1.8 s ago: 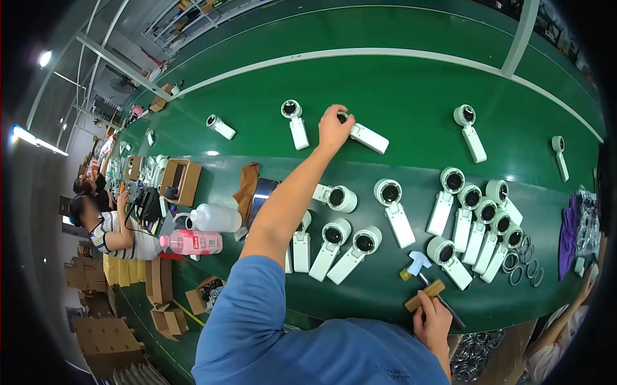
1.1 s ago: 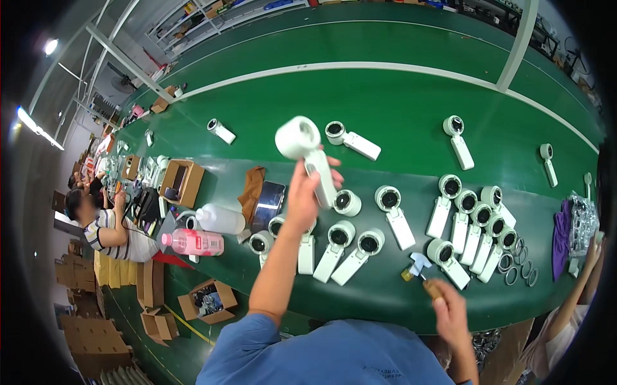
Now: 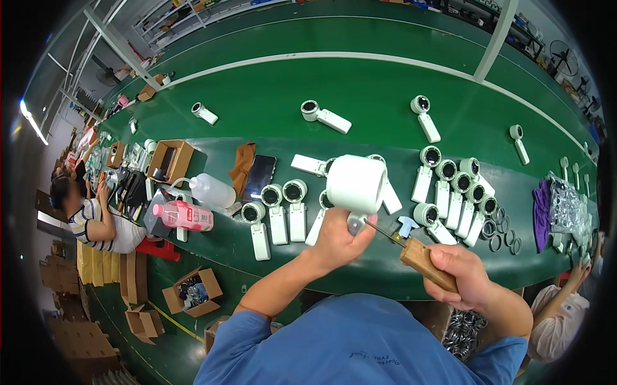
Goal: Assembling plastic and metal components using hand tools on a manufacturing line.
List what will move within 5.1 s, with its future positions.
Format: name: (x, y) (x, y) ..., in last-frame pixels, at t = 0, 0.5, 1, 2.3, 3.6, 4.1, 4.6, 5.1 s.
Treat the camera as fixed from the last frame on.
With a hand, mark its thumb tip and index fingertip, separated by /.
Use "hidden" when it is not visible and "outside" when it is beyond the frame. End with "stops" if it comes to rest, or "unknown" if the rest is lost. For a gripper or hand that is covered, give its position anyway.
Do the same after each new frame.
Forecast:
white handheld fan: (357, 196) (366, 201) (341, 221) (390, 222) (403, 247) (385, 261) (393, 266) (393, 266)
wooden-handled screwdriver: (415, 255) (417, 264) (420, 277) (430, 262) stops
silver metal ring: hidden hidden hidden hidden hidden hidden (498, 243) (422, 256)
left hand: (374, 219)/(371, 207) (379, 225)/(377, 212) (372, 231)/(369, 203) (379, 225)/(378, 210) (378, 230)/(366, 201) (367, 251)/(363, 229) (370, 254)/(369, 233) (405, 251)/(402, 246)
right hand: (432, 271)/(414, 255) (425, 273)/(412, 266) (421, 288)/(420, 261) (385, 270)/(400, 240) (417, 268)/(416, 299) (395, 287)/(399, 295) (492, 235)/(489, 239) (423, 249)/(420, 243)

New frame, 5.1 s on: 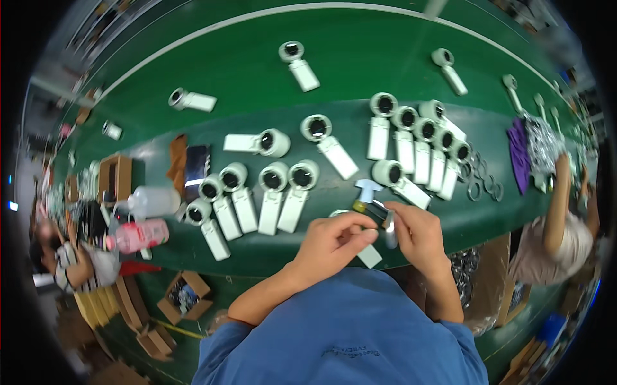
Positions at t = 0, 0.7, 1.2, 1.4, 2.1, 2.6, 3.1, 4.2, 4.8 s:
white handheld fan: (359, 243) (351, 238) (351, 238) (351, 236) (364, 250) (351, 234) (342, 85) (250, 78) (250, 78)
white handheld fan: (299, 65) (299, 65) (299, 65) (299, 65) (299, 65) (299, 65) (299, 65) (280, 116) (297, 191)
wooden-handled screwdriver: (401, 228) (401, 228) (401, 228) (401, 228) (401, 228) (401, 228) (401, 228) (386, 239) (400, 279)
silver metal ring: (389, 227) (337, 231) (336, 226) (337, 222) (337, 221) (337, 220) (325, 64) (232, 70) (232, 70)
left hand: (366, 229)/(362, 222) (341, 246)/(328, 201) (344, 247)/(320, 198) (342, 242)/(313, 198) (375, 226)/(372, 219) (352, 225)/(343, 200) (333, 74)/(320, 55) (300, 157)/(295, 111) (330, 220)/(325, 186)
right hand: (388, 220)/(384, 212) (344, 232)/(341, 226) (341, 231)/(338, 225) (338, 217)/(335, 207) (294, 202)/(298, 193) (387, 215)/(388, 210) (404, 236)/(414, 224) (389, 250)/(395, 236) (425, 268)/(419, 245)

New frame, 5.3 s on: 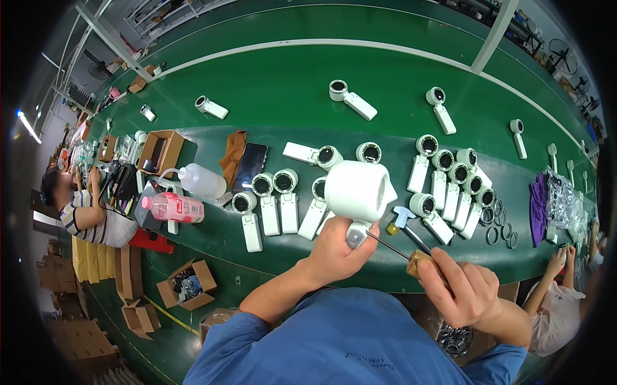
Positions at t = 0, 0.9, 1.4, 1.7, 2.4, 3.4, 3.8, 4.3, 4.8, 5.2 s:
white handheld fan: (359, 205) (371, 204) (375, 196) (324, 189) (370, 276) (355, 257) (359, 254) (373, 254) stops
wooden-handled screwdriver: (420, 266) (412, 262) (415, 247) (401, 257) (429, 245) stops
silver metal ring: hidden hidden hidden hidden hidden hidden hidden (490, 230) (410, 251) (395, 254)
left hand: (374, 232)/(377, 212) (376, 231)/(378, 221) (381, 224)/(376, 205) (327, 178)/(342, 182) (366, 298)/(406, 274) (361, 243)/(357, 221) (361, 243)/(360, 221) (367, 254)/(362, 231) (384, 249)/(387, 235) (377, 260)/(380, 254)
right hand: (436, 272)/(430, 256) (432, 267)/(419, 247) (420, 266)/(416, 244) (409, 263)/(408, 247) (365, 342)/(357, 321) (371, 269)/(366, 253) (420, 252)/(416, 245) (488, 234)/(488, 234) (436, 250)/(421, 253) (414, 254)/(405, 256)

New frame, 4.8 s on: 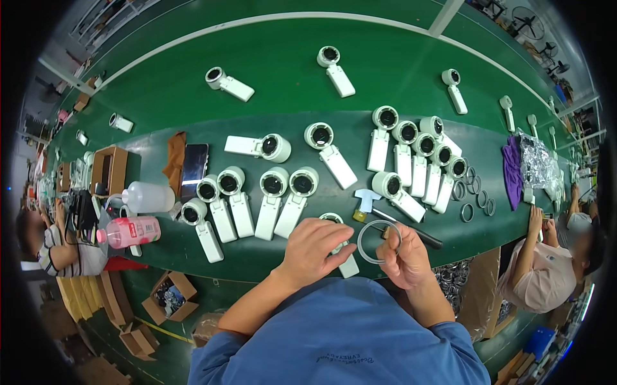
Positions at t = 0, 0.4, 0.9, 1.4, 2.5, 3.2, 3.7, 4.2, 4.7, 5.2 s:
white handheld fan: (338, 245) (338, 245) (338, 245) (335, 243) (353, 261) (354, 248) (355, 91) (326, 76) stops
white handheld fan: (335, 71) (335, 71) (335, 71) (335, 71) (335, 71) (335, 71) (335, 71) (277, 69) (273, 119) (250, 246)
silver metal ring: (379, 242) (354, 247) (333, 238) (329, 233) hidden (345, 232) (343, 70) (308, 65) stops
left hand: (349, 244)/(348, 232) (342, 259)/(344, 254) (328, 256)/(326, 250) (329, 252)/(316, 210) (318, 224)/(322, 203) (356, 243)/(347, 212) (350, 83)/(341, 67) (280, 77)/(252, 67) (294, 140)/(292, 117) (323, 205)/(322, 169)
right hand: (408, 242)/(391, 245) (382, 250)/(373, 251) (349, 229)/(341, 217) (339, 239)/(334, 230) (311, 239)/(315, 226) (363, 242)/(368, 238) (382, 265)/(383, 264) (393, 255)/(399, 247) (420, 236)/(425, 227) (418, 235)/(424, 223)

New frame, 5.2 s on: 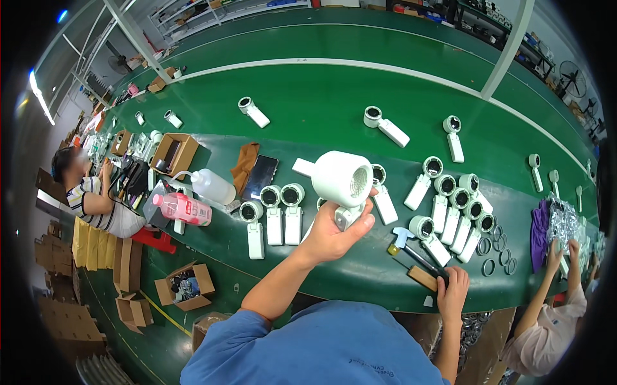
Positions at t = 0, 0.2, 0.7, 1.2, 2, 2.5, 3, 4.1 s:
white handheld fan: (345, 191) (350, 197) (373, 215) (363, 225) (325, 303) (380, 236) (388, 231) (389, 234)
wooden-handled screwdriver: (418, 275) (416, 275) (421, 275) (413, 287) (388, 326) (420, 288) (422, 286) (411, 296)
left hand: (370, 220)/(375, 194) (371, 227)/(377, 202) (381, 240)/(391, 221) (379, 243)/(385, 225) (359, 287)/(352, 272) (372, 249)/(388, 239) (386, 249)/(395, 235) (383, 253)/(388, 237)
right hand: (441, 279)/(449, 269) (424, 288)/(430, 277) (447, 303)/(458, 286) (431, 302)/(437, 279) (397, 337)/(385, 332) (419, 314)/(400, 307) (427, 295)/(409, 285) (411, 303)/(416, 273)

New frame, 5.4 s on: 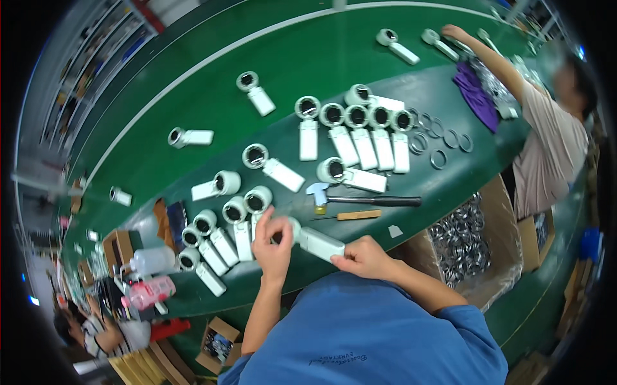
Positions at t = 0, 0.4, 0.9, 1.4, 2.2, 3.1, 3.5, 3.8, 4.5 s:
white handheld fan: (307, 239) (318, 242) (315, 241) (315, 241) (315, 241) (318, 244) (319, 244) (316, 242) hidden
silver metal ring: (438, 160) (438, 160) (433, 160) (342, 217) (297, 240) (299, 242) (296, 240) (296, 237) hidden
left hand: (282, 224)/(268, 211) (306, 233)/(293, 219) (290, 237)/(276, 225) (324, 245)/(316, 238) (305, 257)/(305, 253) (313, 255)/(289, 221) (314, 255)/(287, 221) (315, 253)/(280, 222) (296, 261)/(283, 233)
right hand: (332, 262)/(342, 260) (343, 258)/(350, 265) (427, 172)/(433, 166) (369, 222)/(364, 221) (310, 251)/(308, 240) (308, 238)/(306, 236) (304, 240)/(302, 236) (301, 237)/(299, 233) (283, 240)/(283, 225)

